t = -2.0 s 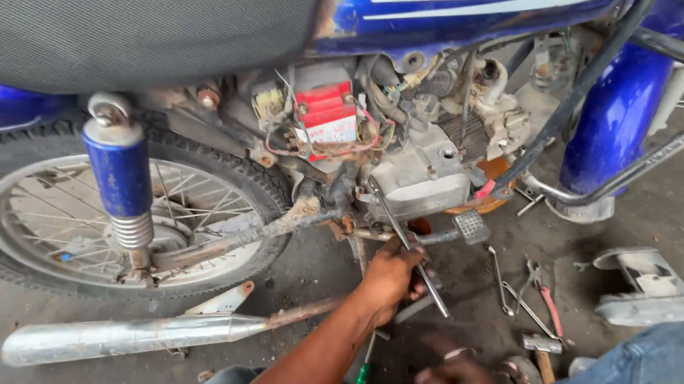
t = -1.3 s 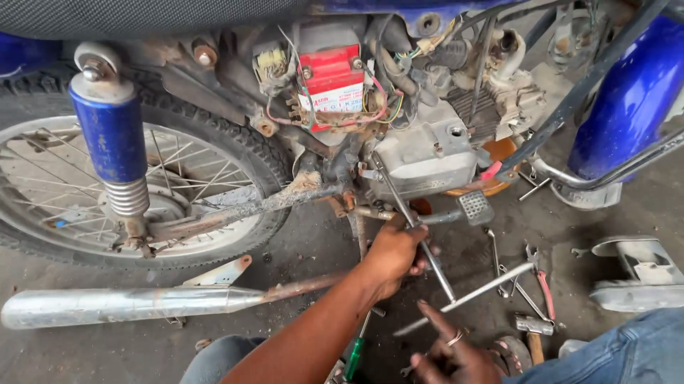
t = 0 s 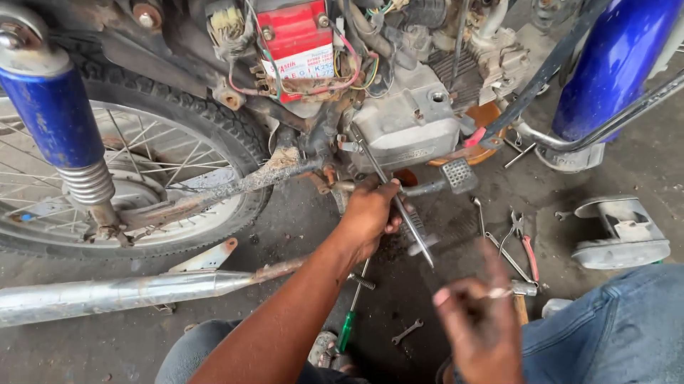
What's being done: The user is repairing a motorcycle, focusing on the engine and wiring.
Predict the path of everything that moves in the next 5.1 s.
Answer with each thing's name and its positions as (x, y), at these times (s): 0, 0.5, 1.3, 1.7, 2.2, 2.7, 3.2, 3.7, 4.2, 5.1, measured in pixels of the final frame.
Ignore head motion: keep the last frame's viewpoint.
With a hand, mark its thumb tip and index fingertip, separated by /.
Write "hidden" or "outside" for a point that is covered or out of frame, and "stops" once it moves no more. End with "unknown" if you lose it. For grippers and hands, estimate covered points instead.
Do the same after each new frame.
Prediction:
metal T-handle socket wrench: (400, 207) (403, 220) (383, 236) (376, 227) (378, 220) (376, 236) (384, 241) (376, 238) (376, 243) (376, 245)
left hand: (396, 184)/(398, 185) (393, 183)/(397, 185) (381, 217)/(386, 219) (375, 209)/(372, 210) (488, 293)/(453, 286) (395, 244)/(395, 247) (395, 245)/(394, 250) (389, 232)/(391, 235) (389, 228)/(390, 232) (383, 229)/(386, 230)
right hand: (448, 295)/(483, 251) (402, 340)/(403, 330) (398, 283)/(378, 285) (395, 270)/(373, 276) (390, 337)/(388, 317) (425, 293)/(432, 279) (408, 330)/(430, 300) (410, 329)/(442, 289) (414, 325)/(444, 282) (393, 347)/(395, 338)

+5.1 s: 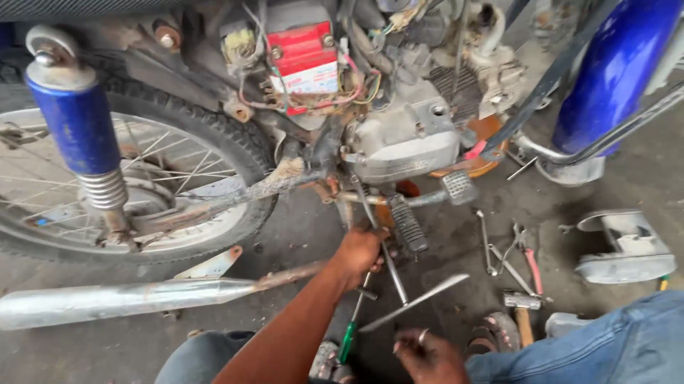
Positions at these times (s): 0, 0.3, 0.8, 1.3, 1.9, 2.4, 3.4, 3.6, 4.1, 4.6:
metal T-handle socket wrench: (384, 247) (383, 249) (390, 260) (391, 258) (391, 253) (393, 252) (388, 239) (389, 230) (400, 251) (402, 247)
left hand: (389, 231)/(393, 232) (385, 233)/(389, 234) (396, 248)/(399, 253) (397, 247)/(391, 237) (389, 226)/(375, 207) (387, 222)/(369, 205) (485, 281)/(448, 263) (424, 272)/(414, 268) (404, 250)/(397, 247) (402, 234)/(403, 243)
right hand: (399, 348)/(401, 340) (399, 367)/(405, 352) (406, 307)/(398, 305) (402, 305)/(396, 307) (408, 290)/(393, 289) (409, 276)/(389, 282) (399, 279)/(395, 270) (397, 296)/(394, 285) (421, 298)/(450, 259) (384, 343)/(398, 291)

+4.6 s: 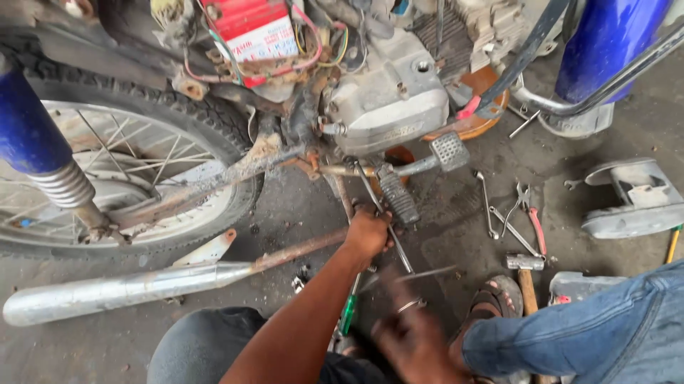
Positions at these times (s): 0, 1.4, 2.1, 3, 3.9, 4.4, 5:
metal T-handle socket wrench: (389, 227) (386, 235) (389, 242) (379, 242) (424, 232) (415, 222) (413, 210)
left hand: (389, 213)/(390, 223) (380, 211)/(384, 213) (378, 206)/(383, 209) (367, 202)/(370, 199) (422, 218)/(408, 198) (406, 206)/(391, 192) (520, 257)/(490, 235)
right hand: (376, 328)/(389, 274) (403, 317)/(417, 319) (377, 367)/(378, 323) (404, 324)/(425, 306) (438, 267)/(430, 274) (440, 235)/(430, 239) (429, 270)/(411, 264)

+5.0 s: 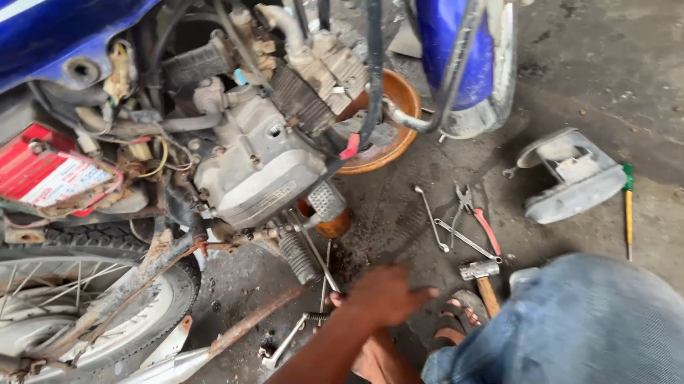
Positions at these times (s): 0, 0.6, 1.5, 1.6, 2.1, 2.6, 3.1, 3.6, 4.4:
metal T-handle socket wrench: (320, 261) (361, 259) (348, 277) (355, 284) (340, 280) (352, 276) (347, 271) (341, 265) (348, 273)
left hand: (429, 290)/(405, 267) (378, 299)/(386, 263) (355, 284)/(348, 277) (354, 283)/(349, 277) (345, 275)/(340, 272) (335, 274)/(333, 273) (333, 267)/(332, 264) (332, 264)/(330, 258) (336, 264)/(335, 257)
right hand: (355, 318)/(338, 315) (344, 365)/(355, 339) outside/(361, 364) (383, 361)/(394, 336) (381, 354)/(382, 337) (391, 358)/(394, 347) (391, 352)/(394, 343) (377, 354)/(392, 313) (381, 375)/(386, 338)

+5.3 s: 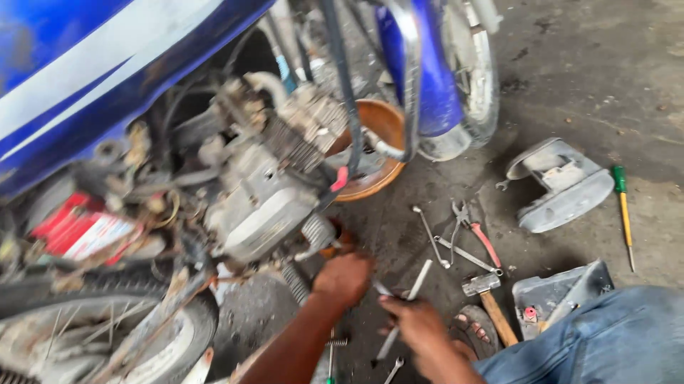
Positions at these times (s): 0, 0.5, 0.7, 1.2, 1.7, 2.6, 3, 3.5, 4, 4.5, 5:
metal T-handle socket wrench: (364, 273) (354, 267) (358, 265) (363, 265) (363, 263) (349, 266) (349, 273) (352, 282) (352, 274) stops
left hand: (362, 277)/(366, 273) (352, 265)/(364, 253) (355, 265)/(369, 247) (358, 269)/(369, 248) (377, 267)/(386, 247) (345, 296)/(345, 267) (339, 279)/(344, 274) (350, 276)/(345, 275) (350, 267)/(347, 266) (350, 266)/(345, 264) (341, 261)/(343, 259)
right hand: (383, 300)/(383, 308) (365, 291)/(360, 298) (367, 287)/(364, 296) (372, 283)/(368, 291) (377, 284)/(374, 295) (385, 294)/(382, 282) (392, 310)/(398, 311) (369, 324)/(371, 320) (380, 344)/(377, 325) (380, 347)/(389, 297) (380, 356)/(374, 328)

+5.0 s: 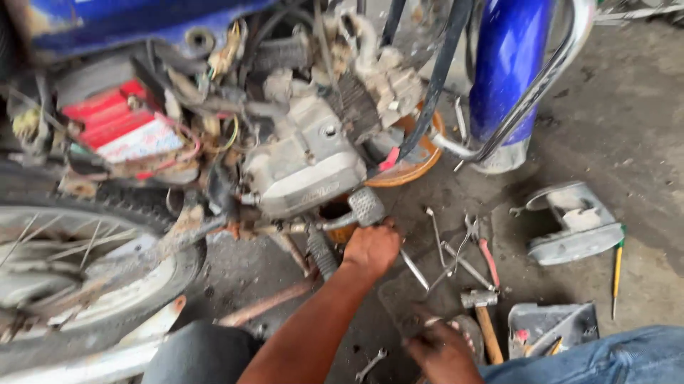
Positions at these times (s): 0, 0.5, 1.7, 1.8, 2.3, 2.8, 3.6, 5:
metal T-handle socket wrench: (403, 254) (401, 261) (423, 243) (426, 241) (397, 247) (429, 248) (416, 238) (415, 234)
left hand: (392, 240)/(390, 238) (393, 243)/(389, 241) (419, 237)/(414, 238) (415, 237)/(416, 233) (545, 296)/(500, 283) (433, 265)/(429, 265) (434, 238)/(437, 239) (417, 218)/(421, 221)
right hand: (411, 340)/(411, 313) (407, 342)/(409, 309) (450, 270)/(438, 283) (455, 264)/(441, 279) (420, 287)/(414, 290) (464, 299)/(467, 294) (466, 332)/(459, 332) (447, 338)/(447, 323)

